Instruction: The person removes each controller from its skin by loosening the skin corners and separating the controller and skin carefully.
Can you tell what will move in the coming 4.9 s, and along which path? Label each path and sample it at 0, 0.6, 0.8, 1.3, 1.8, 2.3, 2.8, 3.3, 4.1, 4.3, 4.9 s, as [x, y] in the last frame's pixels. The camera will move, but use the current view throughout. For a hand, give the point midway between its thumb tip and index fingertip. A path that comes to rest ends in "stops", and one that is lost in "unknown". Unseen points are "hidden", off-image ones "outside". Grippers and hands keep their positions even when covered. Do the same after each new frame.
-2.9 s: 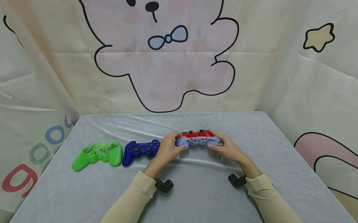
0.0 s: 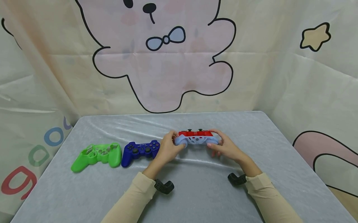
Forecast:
red game controller: [196, 134] [197, 133] [196, 133] [197, 133] [197, 134] [198, 135] [198, 136] [199, 137] [198, 139] stops
translucent pale blue controller skin: [197, 140] [198, 139] [198, 139] [198, 139] [200, 141] [200, 142] [199, 144] [197, 146] [194, 150] [194, 151] [196, 153]
left hand: [185, 143] [185, 143] [185, 143] [185, 143] [186, 144] [185, 146] [186, 147] [186, 148] [185, 149] [186, 149] [189, 150]
right hand: [211, 138] [212, 137] [212, 137] [212, 138] [217, 141] [218, 143] [218, 144] [217, 146] [217, 145] [217, 147] [217, 150]

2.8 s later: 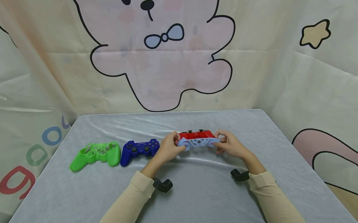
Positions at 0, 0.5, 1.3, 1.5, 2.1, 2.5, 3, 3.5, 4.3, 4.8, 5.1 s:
translucent pale blue controller skin: [199, 142] [196, 145] [193, 149] [193, 150] [195, 151] [195, 151] [195, 155] [194, 155] [195, 155] [194, 145] [195, 142]
left hand: [185, 146] [185, 147] [184, 148] [185, 148] [188, 148] [192, 148] [189, 151] [190, 151] [189, 149] [188, 144] [187, 144]
right hand: [217, 143] [216, 145] [216, 144] [217, 145] [217, 149] [217, 150] [216, 149] [212, 154] [208, 160] [209, 147] [210, 141]

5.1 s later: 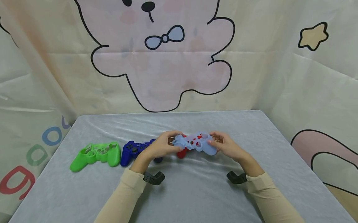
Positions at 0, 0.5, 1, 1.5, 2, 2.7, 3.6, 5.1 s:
left hand: [187, 144] [182, 136] [180, 135] [181, 136] [181, 134] [180, 140] [177, 141] [181, 149]
right hand: [210, 141] [212, 134] [211, 133] [208, 139] [209, 139] [210, 140] [208, 141] [206, 145]

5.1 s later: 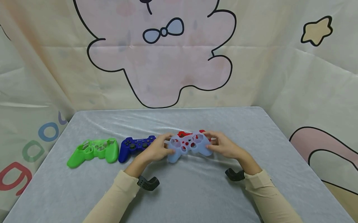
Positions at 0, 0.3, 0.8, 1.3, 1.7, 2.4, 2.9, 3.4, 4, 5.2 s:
translucent pale blue controller skin: [189, 144] [189, 144] [190, 140] [190, 140] [192, 140] [197, 139] [203, 137] [207, 137] [212, 136] [221, 135]
left hand: [179, 147] [179, 143] [179, 138] [179, 140] [181, 140] [186, 139] [191, 138] [196, 137] [201, 136] [212, 135]
right hand: [205, 142] [207, 141] [207, 137] [208, 139] [209, 138] [215, 136] [220, 134] [222, 134] [227, 133] [235, 132]

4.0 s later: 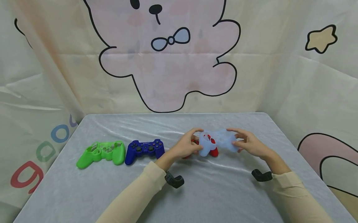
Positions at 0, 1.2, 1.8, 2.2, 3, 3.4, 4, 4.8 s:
translucent pale blue controller skin: [217, 140] [226, 139] [231, 140] [234, 140] [240, 141] [245, 142] [248, 143] [250, 143]
left hand: [206, 140] [217, 139] [222, 140] [225, 139] [231, 141] [235, 142] [237, 144] [240, 145]
right hand: [232, 137] [240, 137] [244, 137] [247, 137] [254, 138] [257, 139] [261, 139] [263, 140]

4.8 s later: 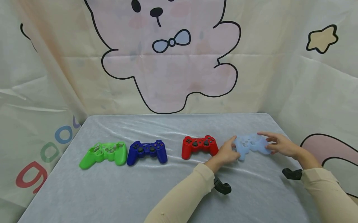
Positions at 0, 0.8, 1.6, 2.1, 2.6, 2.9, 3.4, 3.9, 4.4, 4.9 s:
left hand: [241, 146] [242, 146] [241, 147] [240, 148] [239, 150] [238, 150] [233, 150] [224, 149] [213, 148] [202, 146]
right hand: [264, 141] [265, 141] [265, 142] [266, 141] [266, 139] [264, 138] [258, 141] [252, 142] [246, 144] [237, 146]

